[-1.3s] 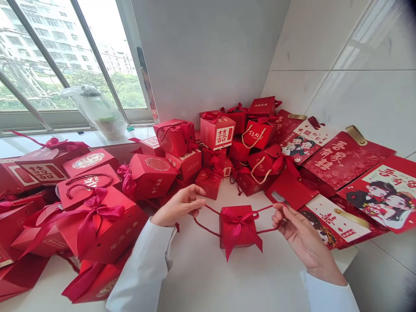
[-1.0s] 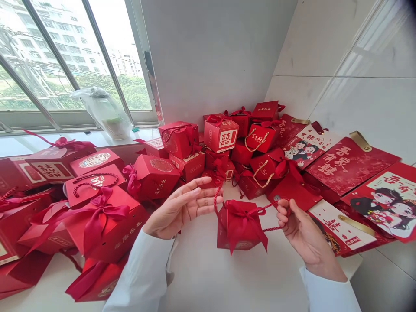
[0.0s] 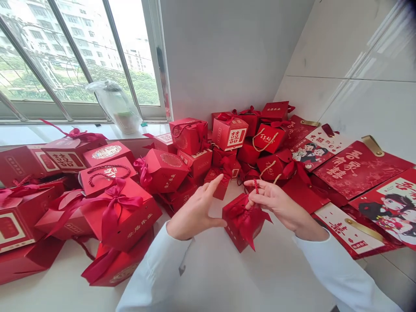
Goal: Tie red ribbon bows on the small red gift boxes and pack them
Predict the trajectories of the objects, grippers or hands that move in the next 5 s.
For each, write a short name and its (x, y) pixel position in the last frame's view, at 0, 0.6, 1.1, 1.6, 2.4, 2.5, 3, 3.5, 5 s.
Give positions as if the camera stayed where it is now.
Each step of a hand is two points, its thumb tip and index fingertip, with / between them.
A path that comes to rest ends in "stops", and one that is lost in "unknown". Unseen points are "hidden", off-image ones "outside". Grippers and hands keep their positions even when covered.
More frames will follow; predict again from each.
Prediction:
red gift box with bow and red cord handles: (243, 222) (240, 196) (249, 200) (254, 206) (253, 191) (255, 194) (257, 198) (256, 201) (233, 227)
left hand: (231, 223)/(225, 176) (247, 213)/(219, 169) (255, 220)/(229, 173) (260, 228)/(228, 172) (246, 222)/(226, 166) (241, 224)/(230, 167) (249, 218)/(238, 175) (242, 224)/(234, 173) (206, 241)/(218, 197)
right hand: (247, 193)/(245, 186) (254, 182)/(249, 172) (266, 173)/(257, 166) (270, 167)/(259, 156) (268, 147)/(259, 145) (265, 148)/(254, 145) (264, 158)/(249, 151) (268, 162)/(250, 154) (266, 240)/(252, 215)

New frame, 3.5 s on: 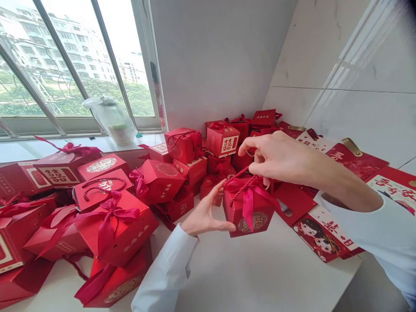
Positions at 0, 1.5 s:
red gift box with bow and red cord handles: (248, 205) (231, 234)
left hand: (238, 229)/(228, 179) (204, 250)/(214, 204)
right hand: (257, 168)/(241, 161) (264, 244)/(249, 220)

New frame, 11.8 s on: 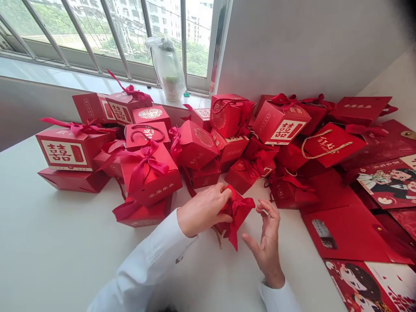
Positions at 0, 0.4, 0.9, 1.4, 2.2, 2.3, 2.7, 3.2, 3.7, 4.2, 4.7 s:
red gift box with ribbon and gold cord handles: (231, 214) (228, 213) (230, 212) (230, 214) (228, 214) (228, 214) (229, 206) (231, 211) (233, 212) stops
left hand: (232, 219)/(230, 206) (233, 194)/(232, 196) (231, 195)/(222, 198) (227, 207)/(220, 210) (222, 198)/(218, 203) (221, 200)/(216, 206) (231, 261)/(228, 255) (223, 200)/(222, 204) (228, 213)/(215, 219) (222, 195)/(233, 197) (240, 187)/(241, 199)
right hand: (243, 229)/(260, 203) (246, 206)/(238, 193) (247, 203)/(243, 199) (250, 196)/(244, 195) (231, 234)/(235, 187) (232, 234)/(234, 185) (258, 203)/(249, 175) (249, 204)/(249, 209) (254, 201)/(251, 206) (251, 205)/(255, 210) (251, 209)/(258, 214)

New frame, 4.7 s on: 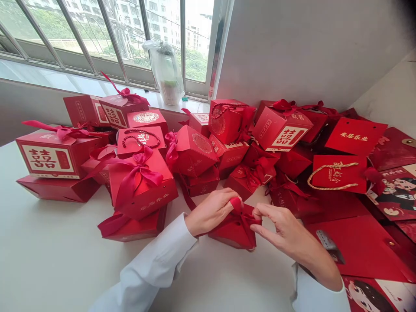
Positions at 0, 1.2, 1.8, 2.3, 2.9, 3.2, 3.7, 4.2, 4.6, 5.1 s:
red gift box with ribbon and gold cord handles: (235, 227) (236, 231) (238, 231) (238, 233) (235, 238) (235, 239) (235, 236) (237, 236) (236, 237) (237, 239)
left hand: (241, 198)/(242, 211) (229, 207)/(241, 213) (228, 213)/(239, 216) (235, 220)/(238, 218) (221, 207)/(232, 211) (226, 206)/(236, 207) (231, 205)/(229, 214) (234, 201)/(227, 213) (233, 208)/(237, 204) (233, 211)/(240, 215)
right hand: (253, 223)/(261, 228) (255, 210)/(253, 205) (258, 207)/(254, 199) (257, 232)/(259, 234) (255, 251)/(264, 256) (255, 254)/(265, 258) (262, 235)/(260, 235) (252, 228)/(265, 235) (252, 225)/(261, 233) (259, 234)/(270, 248)

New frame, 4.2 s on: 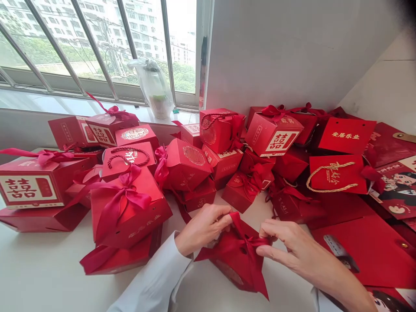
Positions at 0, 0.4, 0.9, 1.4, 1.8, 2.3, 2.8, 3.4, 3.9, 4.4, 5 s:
red gift box with ribbon and gold cord handles: (239, 256) (238, 257) (240, 260) (244, 258) (256, 249) (265, 259) (265, 263) (261, 257) (257, 253) (255, 255) (252, 253)
left hand: (233, 216)/(226, 230) (233, 224)/(237, 218) (233, 226)/(241, 230) (226, 220)/(244, 224) (258, 250)/(262, 231) (262, 253)/(259, 242) (257, 220)/(262, 225) (257, 262)/(249, 253) (245, 238)/(247, 244) (237, 228)/(246, 233) (231, 226)/(235, 235)
right hand: (255, 244)/(270, 251) (254, 241)/(265, 249) (263, 251)/(277, 266) (265, 238)/(278, 260) (270, 227)/(278, 248) (411, 255)/(413, 293) outside (269, 256)/(277, 261) (278, 246)/(273, 249) (279, 246)/(269, 234) (272, 240)/(272, 248)

